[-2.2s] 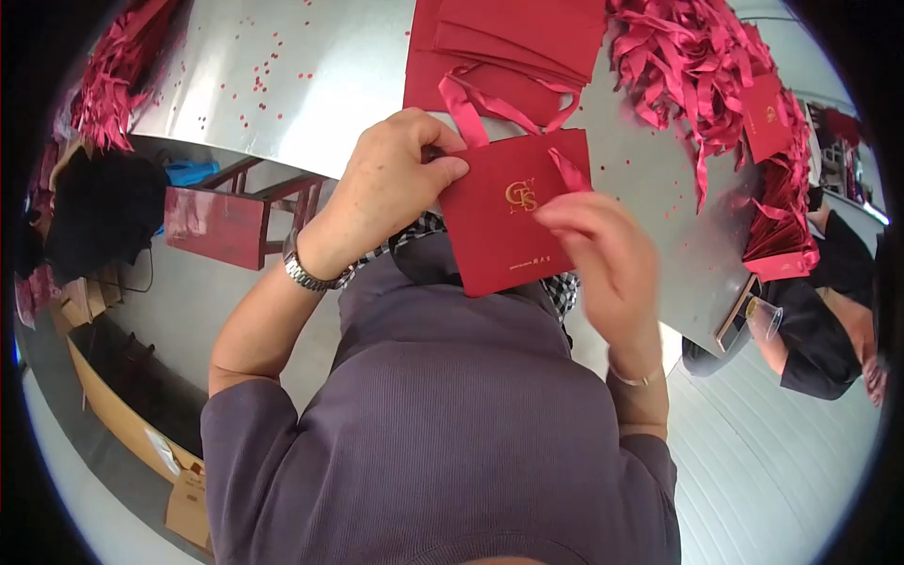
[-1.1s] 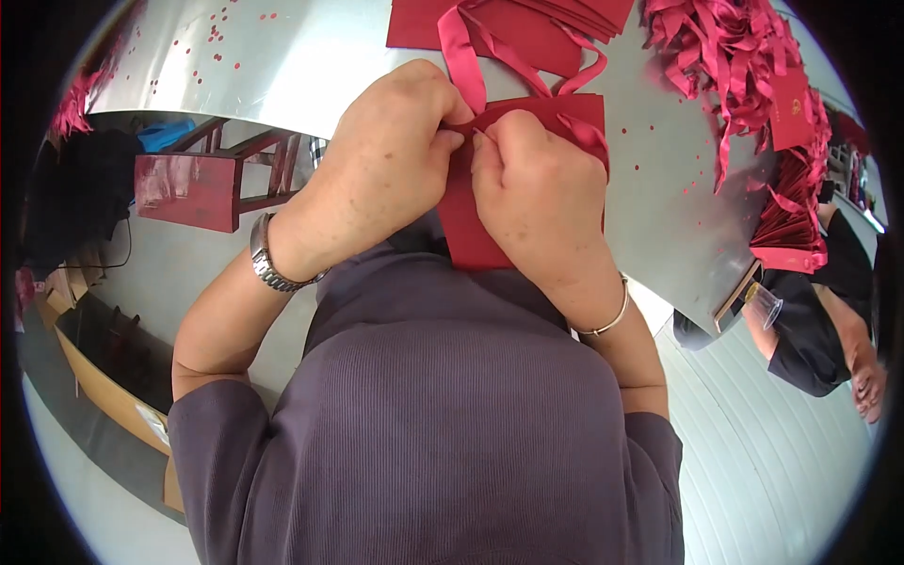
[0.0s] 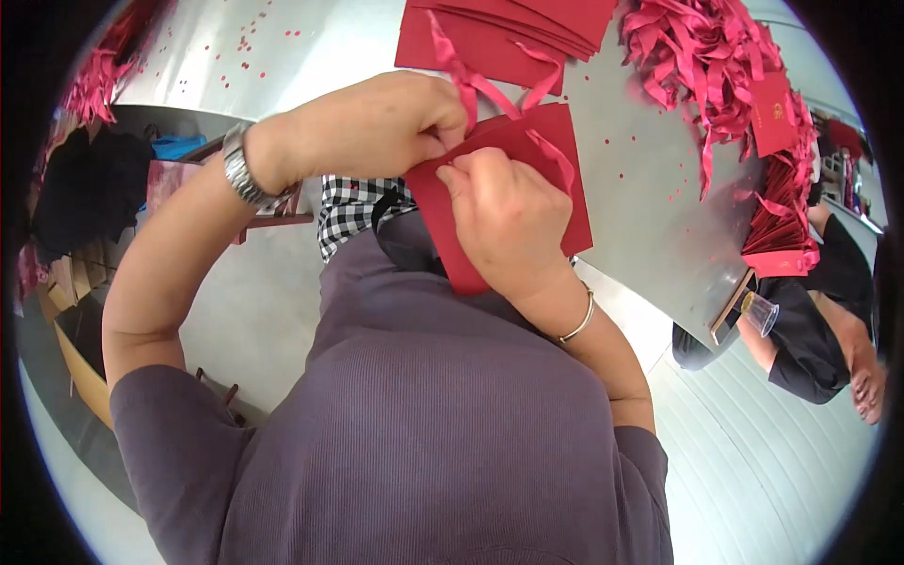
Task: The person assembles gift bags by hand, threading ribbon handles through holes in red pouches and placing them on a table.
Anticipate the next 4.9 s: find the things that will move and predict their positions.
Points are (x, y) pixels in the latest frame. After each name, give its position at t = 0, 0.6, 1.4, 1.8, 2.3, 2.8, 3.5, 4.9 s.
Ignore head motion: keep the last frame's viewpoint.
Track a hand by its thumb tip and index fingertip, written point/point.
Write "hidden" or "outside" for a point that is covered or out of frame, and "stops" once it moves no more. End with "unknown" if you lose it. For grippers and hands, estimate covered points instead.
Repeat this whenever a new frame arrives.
red gift bag with gold logo: (500, 195) (488, 151) (489, 153) (495, 162) (498, 154) (520, 175) hidden hidden
pink satin ribbon: (559, 164) (487, 189) (456, 109) (462, 121) (471, 104) (503, 137) hidden hidden
stack of flat red gift bags: (508, 25) (508, 25) (508, 25) (508, 25) (508, 25) (508, 25) (508, 25) (515, 4)
left hand: (432, 144)/(440, 136) (396, 92)/(410, 84) (430, 18)/(437, 15) (405, 100)/(400, 77) (446, 132)/(436, 115) (468, 152)/(471, 116) (398, 118)/(403, 105) (481, 24)/outside
right hand: (445, 173)/(468, 176) (492, 215)/(568, 127) (485, 213)/(538, 133) (482, 221)/(528, 153) unknown

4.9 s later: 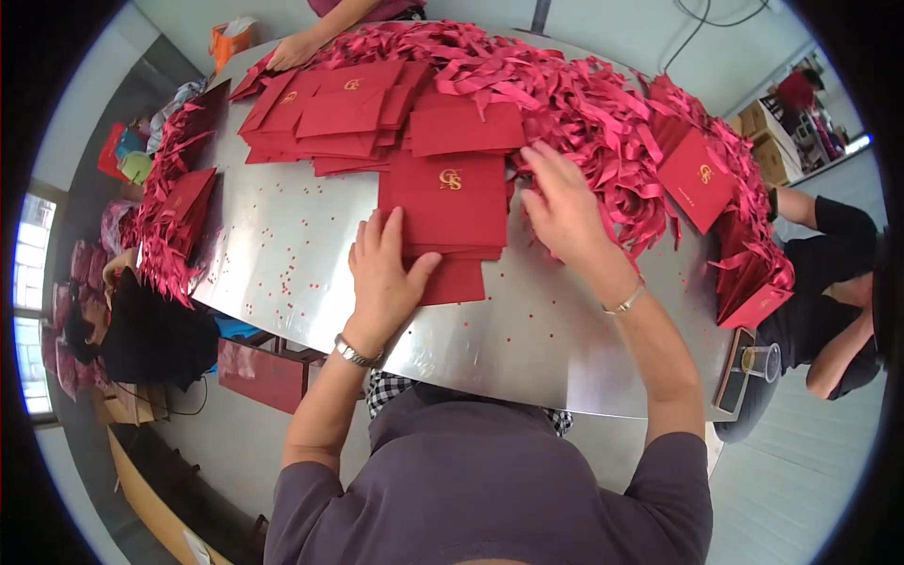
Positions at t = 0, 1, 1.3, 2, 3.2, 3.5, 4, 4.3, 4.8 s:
red gift bag with gold logo: (446, 202) (452, 268) (455, 268) (454, 360) (457, 368) (451, 370) (449, 372) (450, 380) (475, 368)
pink satin ribbon: hidden hidden (538, 220) (513, 260) (513, 277) (508, 305) (513, 278) (508, 299) (510, 274)
stack of flat red gift bags: (444, 233) (448, 270) (450, 268) (439, 259) stops
left hand: (429, 256)/(395, 213) (453, 254)/(452, 212) (459, 249)/(464, 211) (456, 325)/(454, 307) (454, 334)/(456, 319) (449, 338)/(451, 320) (449, 335)/(455, 316) (457, 337)/(461, 321) (475, 331)/(474, 325)
right hand: (531, 194)/(531, 155) (529, 230)/(526, 224) (555, 271)/(547, 260) (483, 323)/(485, 317) (477, 339)/(484, 340) (480, 344)/(483, 341) (475, 333)/(479, 330) (481, 335)/(482, 337) (487, 320)/(490, 309)

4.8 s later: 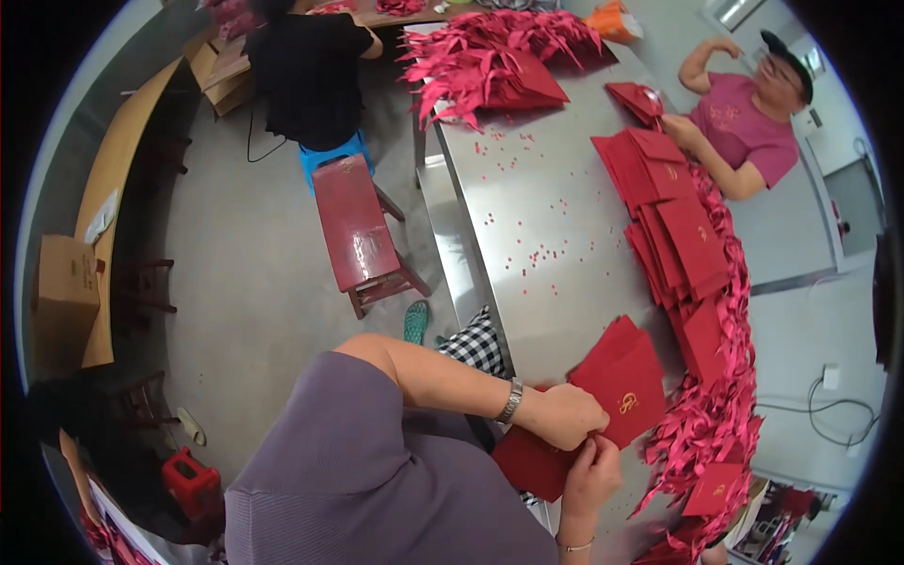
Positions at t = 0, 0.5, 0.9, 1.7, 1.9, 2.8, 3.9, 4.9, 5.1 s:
pink satin ribbon: (632, 435) (645, 424) (655, 415) (630, 436) (622, 439) (630, 435) stops
left hand: (578, 437)/(579, 431) (593, 431)/(591, 433) (574, 432)/(580, 433) (572, 362)/(572, 363) (566, 396)/(582, 386) (556, 423)/(572, 415) (572, 418)/(577, 412) (562, 421)/(575, 416) (555, 420)/(573, 414)
right hand: (589, 439)/(596, 435) (584, 446)/(594, 447) (572, 438)/(584, 441) (575, 433)/(588, 432) (570, 434)/(584, 432) (573, 441)/(585, 435) (589, 428)/(602, 425) (583, 436)/(594, 431) (578, 435)/(590, 431)

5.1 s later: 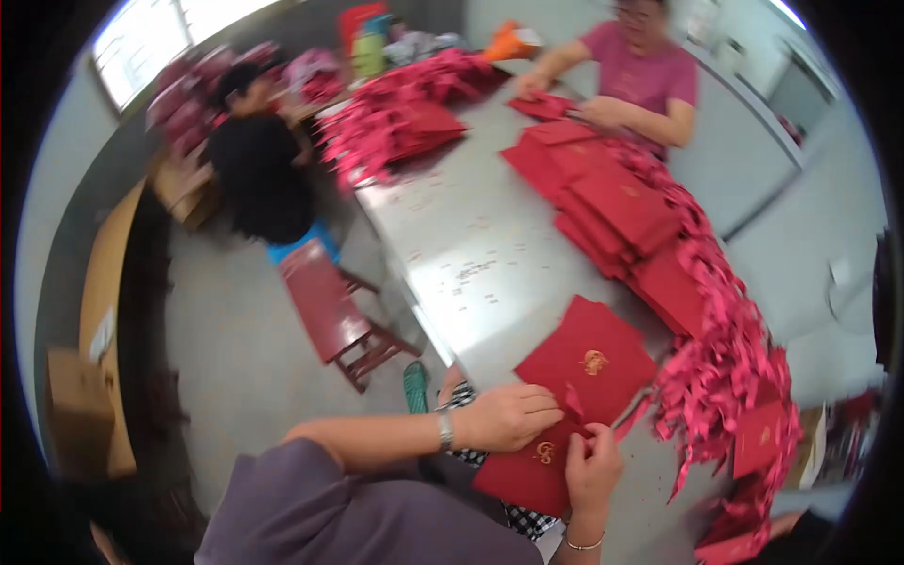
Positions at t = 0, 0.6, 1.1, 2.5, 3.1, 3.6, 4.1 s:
red gift bag with gold logo: (534, 462) (535, 445) (540, 454) (547, 456) (561, 437) (581, 404) (573, 399)
pink satin ribbon: (631, 418) (604, 432) (616, 428) (634, 428) (602, 382) (626, 400) (628, 422)
left hand: (541, 426)/(557, 414) (506, 426)/(527, 423) (514, 435)/(535, 426) (551, 428)/(569, 411) (568, 406)/(569, 391) (573, 367)/(576, 350) (572, 359)/(573, 343)
right hand: (576, 435)/(588, 428) (550, 446)/(570, 439) (552, 450)/(568, 439) (583, 433)/(596, 431) (603, 407)/(614, 405) (624, 409)/(644, 392) (726, 407)/(754, 377)

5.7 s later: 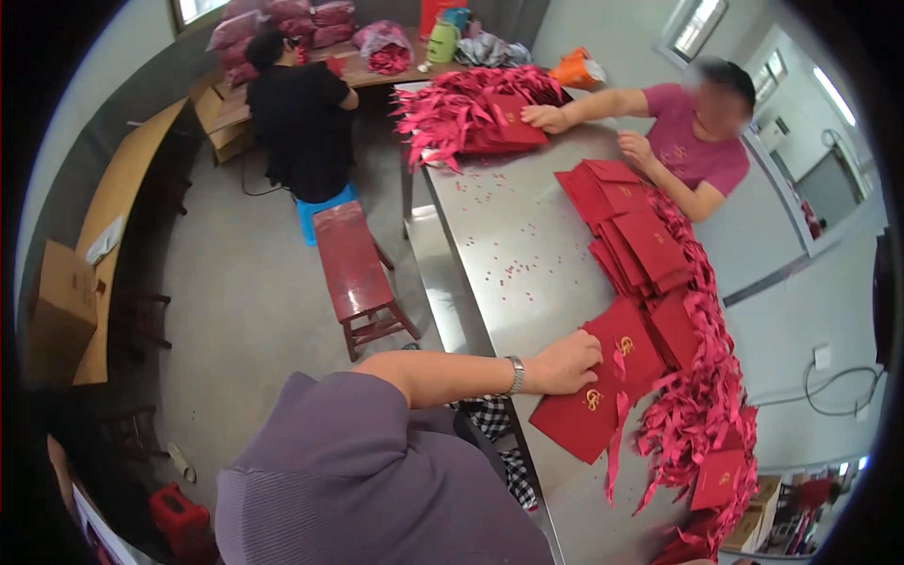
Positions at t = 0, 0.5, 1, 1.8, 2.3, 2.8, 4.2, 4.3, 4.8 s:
red gift bag with gold logo: (582, 408) (586, 415) (583, 406) (573, 396) (565, 429) (559, 432) (533, 441) stops
pink satin ribbon: (619, 431) (619, 431) (619, 431) (605, 425) (606, 439) (573, 437) (586, 394) (585, 391) (541, 437)
left hand: (594, 381)/(599, 367) (597, 384)/(599, 371) (595, 377)/(597, 365) (582, 356)/(581, 345) (571, 390)/(575, 377) (562, 394)/(570, 384) (545, 410)/(554, 412) stops

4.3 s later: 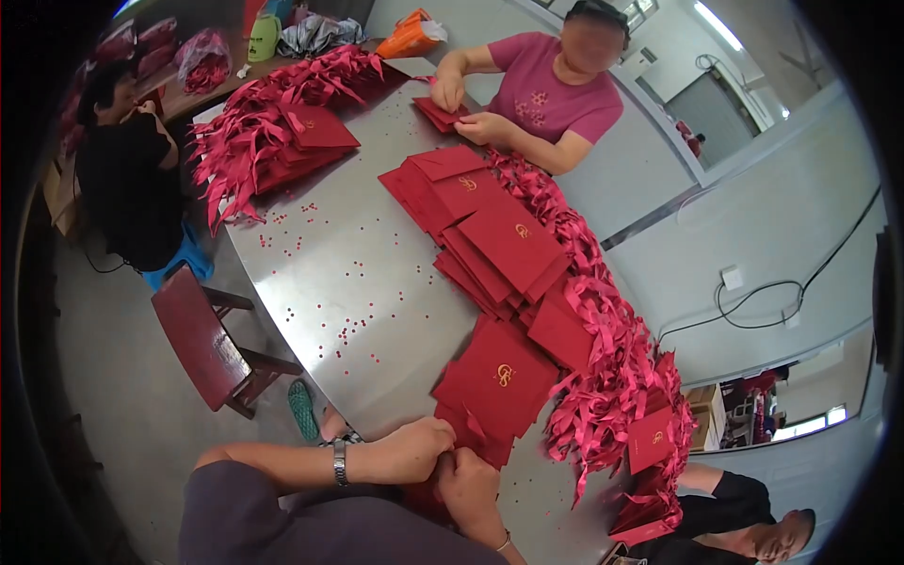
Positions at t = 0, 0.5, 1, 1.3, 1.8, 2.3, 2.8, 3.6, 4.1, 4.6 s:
pink satin ribbon: (470, 425) (442, 487) (428, 489) (451, 430) (416, 486) (413, 504) (429, 514) (459, 458) (453, 456) (450, 463)
left hand: (435, 457)/(445, 454) (429, 463)/(444, 458) (428, 460)/(433, 455) (424, 470)/(428, 462) (410, 469)/(421, 463) (409, 473)/(409, 470) (409, 463)/(416, 459) (459, 425)/(473, 422) (491, 411)/(497, 408) (439, 455)/(451, 449)
right hand: (445, 453)/(452, 464) (440, 459)/(448, 461) (435, 463)/(435, 454) (427, 462)/(433, 467) (424, 465)/(426, 464) (420, 483)/(425, 481) (437, 480)/(448, 480) (454, 501)/(476, 481) (448, 504)/(464, 488) (457, 479)/(463, 470)

